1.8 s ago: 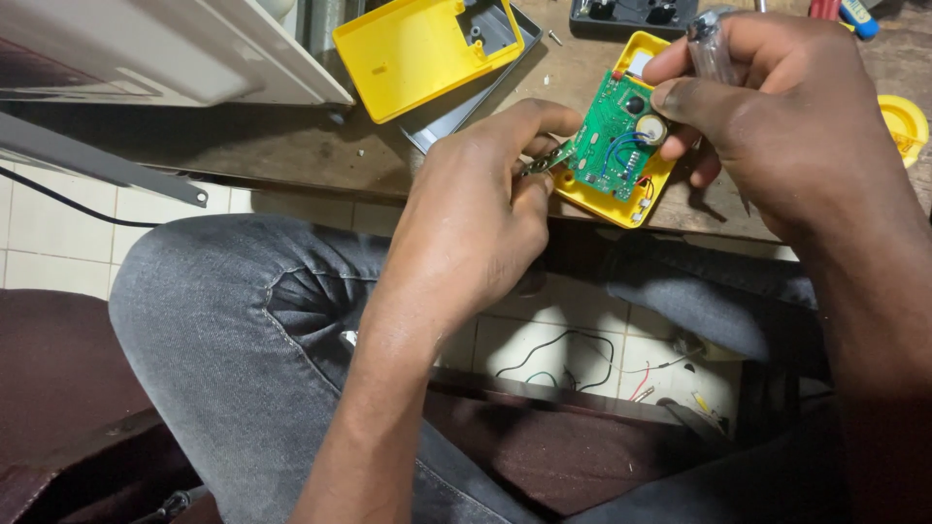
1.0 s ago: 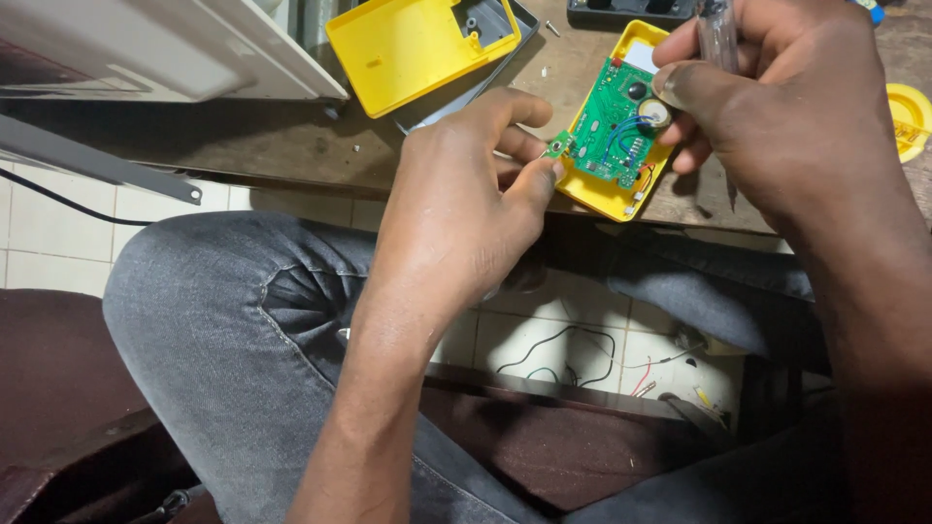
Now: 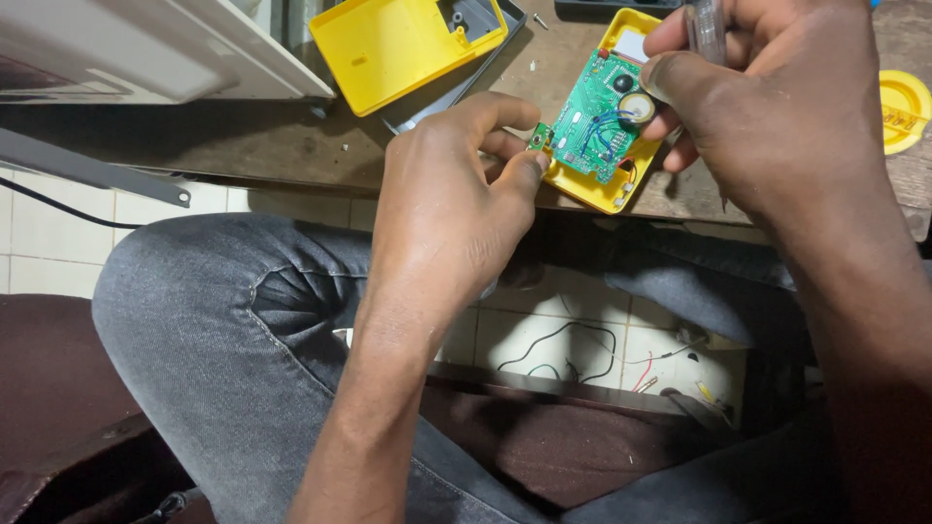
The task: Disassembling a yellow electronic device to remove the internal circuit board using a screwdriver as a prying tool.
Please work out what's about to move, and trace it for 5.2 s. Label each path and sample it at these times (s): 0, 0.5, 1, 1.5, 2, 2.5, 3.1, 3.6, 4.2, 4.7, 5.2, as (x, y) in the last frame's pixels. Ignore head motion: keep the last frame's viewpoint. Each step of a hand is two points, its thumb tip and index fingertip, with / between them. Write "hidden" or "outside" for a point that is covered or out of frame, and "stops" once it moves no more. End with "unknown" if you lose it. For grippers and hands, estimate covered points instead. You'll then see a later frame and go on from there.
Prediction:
green circuit board: (600, 118) (598, 114) (599, 111) (600, 108) (613, 102) (624, 100) (637, 128) (652, 135) (655, 140) (654, 142) (647, 144)
clear-handled screwdriver: (711, 55) (712, 54) (715, 53) (719, 50) (730, 47) (723, 106) (716, 64) (722, 61) (723, 55) (720, 62) (713, 65)
left hand: (531, 157)/(540, 122) (529, 153)/(546, 107) (528, 152)/(540, 114) (534, 193)/(537, 117) (523, 171)/(539, 125) (548, 180)/(553, 152) (594, 234)/(578, 211) (606, 248)/(594, 229) (606, 238)/(601, 245) (611, 253)/(594, 236) (606, 239)/(607, 237)
right hand: (661, 60)/(651, 55) (666, 61)/(649, 54) (664, 58)/(652, 52) (658, 55)/(654, 54) (665, 66)/(658, 50) (654, 24)/(660, 46) (659, 76)/(654, 54) (677, 104)/(664, 56) (682, 102)/(662, 55) (680, 104)/(657, 50) (671, 103)/(648, 55)

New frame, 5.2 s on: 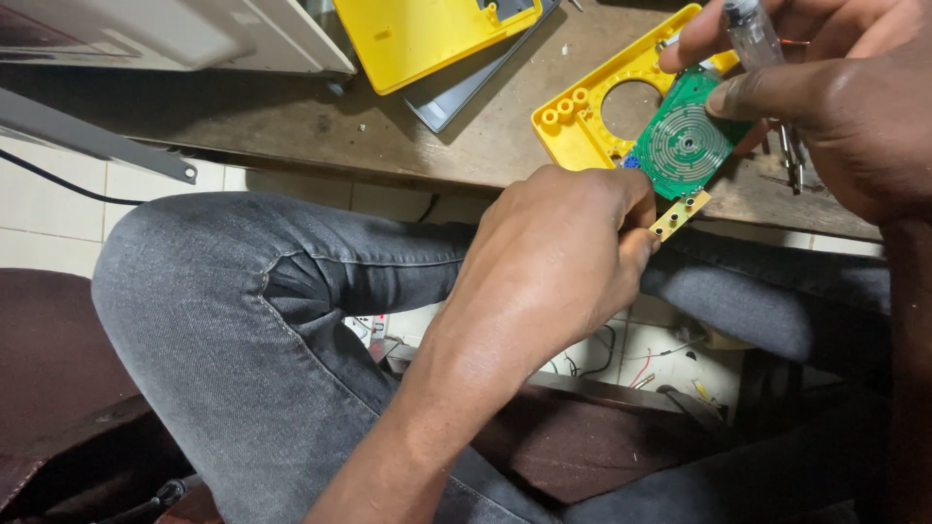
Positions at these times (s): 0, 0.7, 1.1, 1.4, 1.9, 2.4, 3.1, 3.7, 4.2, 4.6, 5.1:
green circuit board: (687, 140) (678, 137) (675, 132) (672, 128) (675, 132) (675, 138) (674, 138) (668, 118) (648, 96) stops
clear-handled screwdriver: (763, 58) (756, 59) (756, 57) (754, 56) (748, 58) (746, 63) (749, 61) (757, 69) (756, 83) (757, 77) (763, 75)
left hand: (639, 237)/(637, 235) (625, 245)/(619, 228) (606, 233)/(606, 226) (607, 226)/(607, 215) (615, 234)/(614, 219) (616, 242)/(610, 227) (595, 240)/(602, 225) (603, 218)/(621, 186) (569, 147)/(588, 110) (559, 133)/(580, 93) (552, 122)/(575, 87)
right hand: (715, 97)/(693, 45) (706, 96)/(702, 41) (702, 89)/(693, 40) (699, 84)/(693, 41) (689, 98)/(686, 51) (692, 104)/(688, 50) (693, 100)/(691, 47) (685, 62)/(689, 49) (692, 35)/(687, 61) stops

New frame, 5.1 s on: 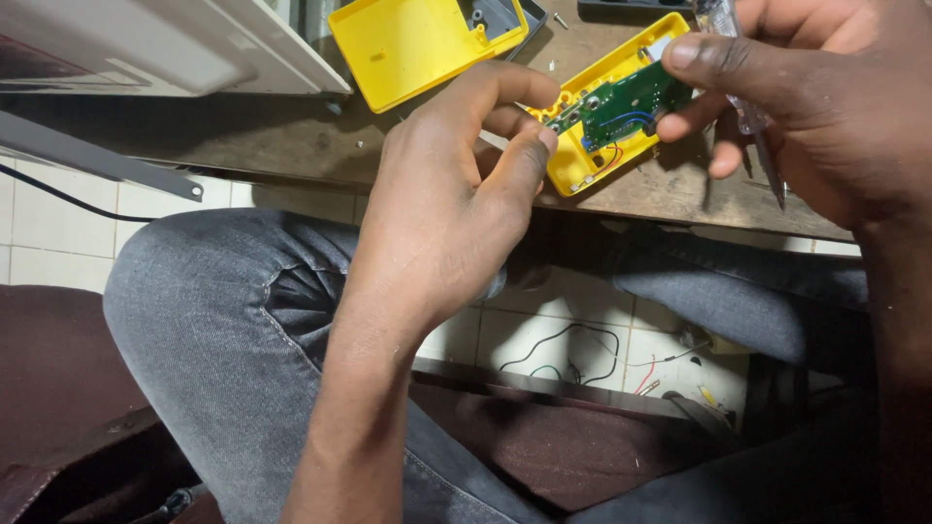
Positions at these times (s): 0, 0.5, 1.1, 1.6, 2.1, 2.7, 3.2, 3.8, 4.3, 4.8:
green circuit board: (631, 105) (632, 112) (639, 128) (640, 129) (647, 134) (644, 130) (633, 117) stops
clear-handled screwdriver: (740, 84) (738, 84) (739, 86) (737, 82) (738, 73) (743, 75) (739, 75) (746, 65) stops
left hand: (536, 135)/(557, 101) (549, 159)/(569, 125) (576, 202)/(593, 182) (584, 219)/(593, 200) (597, 233)/(602, 217) (580, 223)/(593, 198) (551, 178)/(601, 115) (565, 144)/(592, 112) (554, 142)/(584, 113) (560, 152)/(592, 120)
right hand: (668, 52)/(668, 63) (675, 60)/(682, 69) (688, 82)/(673, 64) (687, 85)/(672, 66) (679, 116)/(677, 69) (687, 102)/(677, 67) (671, 99)/(676, 65) (663, 90)/(681, 53) (658, 83)/(680, 42) (655, 92)/(672, 40)

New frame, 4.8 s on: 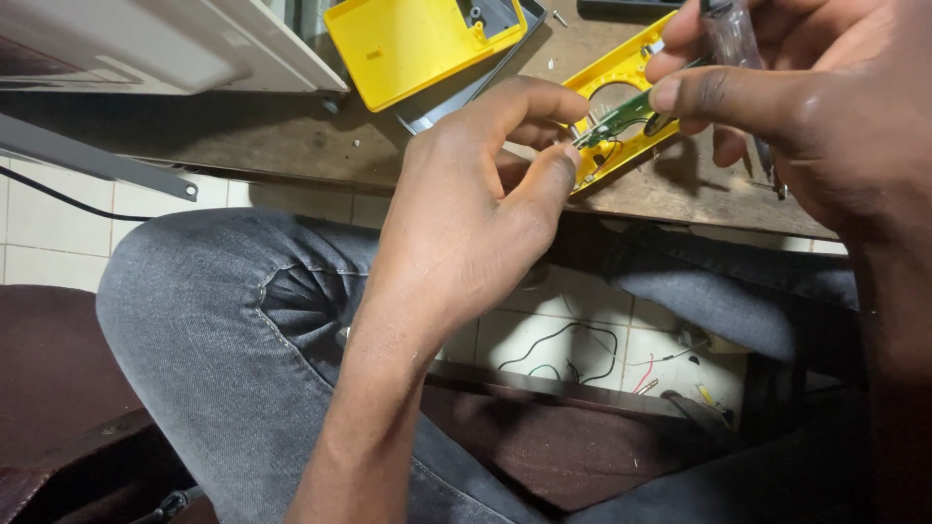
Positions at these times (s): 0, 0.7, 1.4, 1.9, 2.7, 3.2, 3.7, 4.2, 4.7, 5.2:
clear-handled screwdriver: (743, 64) (715, 79) (720, 69) (728, 44) (744, 50) (745, 53) (739, 51) stops
left hand: (559, 152)/(591, 119) (568, 155)/(609, 115) (545, 137)/(584, 109) (526, 134)/(572, 107) (526, 132)/(569, 108) (526, 133)/(573, 108) (531, 139)/(577, 100) (547, 139)/(584, 91) (552, 126)/(578, 93) (551, 131)/(580, 99)
right hand: (655, 91)/(673, 38) (616, 129)/(654, 57) (645, 86)/(661, 31) (661, 53)/(663, 24) (654, 62)/(676, 36) (654, 71)/(670, 45) (658, 64)/(667, 42) (661, 59)/(669, 38) (663, 66)/(669, 47) (662, 66)/(680, 35)

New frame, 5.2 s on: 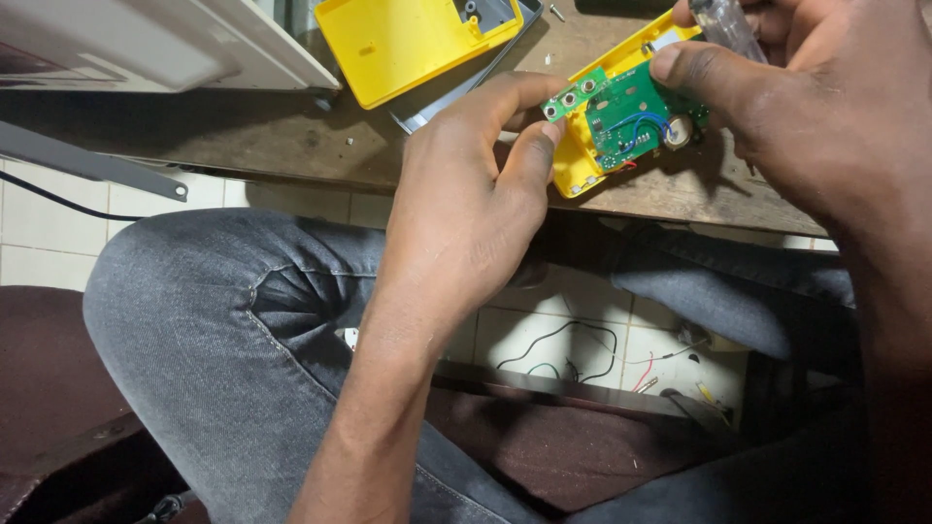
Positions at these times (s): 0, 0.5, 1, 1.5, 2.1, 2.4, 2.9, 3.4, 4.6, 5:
green circuit board: (638, 115) (638, 106) (627, 108) (622, 113) (616, 114) (613, 121) (610, 123) (613, 123) (632, 102) (635, 108)
yellow casing with round hole: (622, 108) (616, 108) (611, 115) (609, 120) (607, 121) (606, 123) (602, 123) (601, 123) (639, 104) (631, 104)
clear-handled screwdriver: (737, 41) (745, 33) (737, 38) (727, 47) (719, 52) (712, 55) (703, 59) (705, 68) (751, 60) (764, 74)
left hand: (546, 128)/(576, 95) (485, 151)/(544, 91) (486, 152)/(536, 93) (508, 142)/(535, 91) (521, 112)/(539, 89) (520, 124)/(540, 95) (530, 123)/(540, 97) (552, 124)/(538, 99) (657, 151)/(652, 105) (653, 152)/(631, 89)
right hand: (661, 61)/(679, 29) (674, 39)/(677, 33) (661, 48)/(665, 31) (657, 49)/(665, 45) (652, 49)/(674, 43) (655, 58)/(707, 73) (658, 69)/(700, 78) (661, 97)/(693, 92) (709, 93)/(727, 94) (709, 100)/(713, 94)

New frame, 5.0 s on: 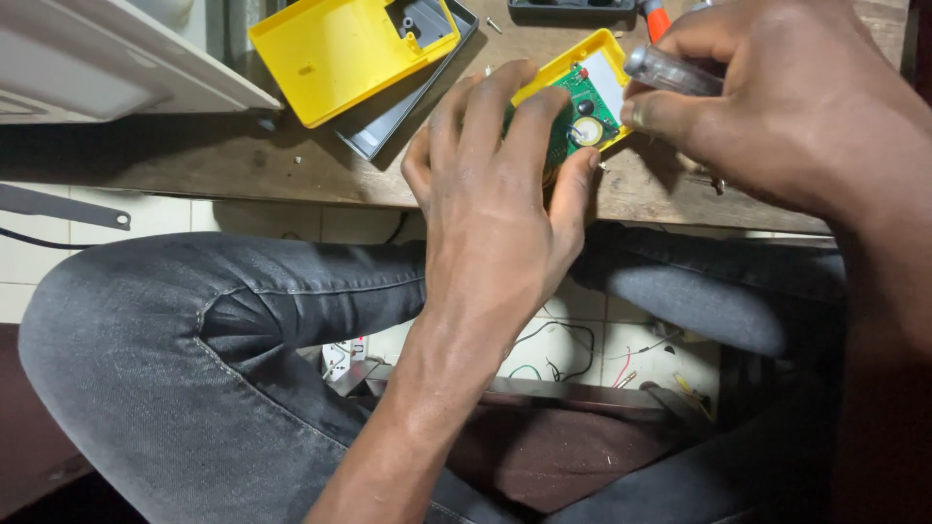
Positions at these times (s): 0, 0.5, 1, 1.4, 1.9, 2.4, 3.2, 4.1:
green circuit board: (571, 116) (558, 120) (554, 122) (551, 124) (547, 125) (555, 128) (543, 131) (550, 133)
clear-handled screwdriver: (689, 79) (657, 80) (653, 76) (651, 74) (640, 77) (643, 65) (628, 83) (632, 66)
left hand: (588, 159)/(561, 100) (585, 167)/(536, 97) (585, 170)/(536, 88) (584, 168)/(535, 92) (579, 170)/(533, 90) (576, 187)/(539, 93) (568, 190)/(539, 103) (563, 192)/(532, 84)
right hand: (640, 105)/(646, 99) (607, 105)/(647, 136) (619, 111)/(669, 134) (612, 103)/(671, 134) (595, 101)/(660, 127) (603, 92)/(657, 128) (603, 100)/(653, 122) (597, 83)/(640, 109)

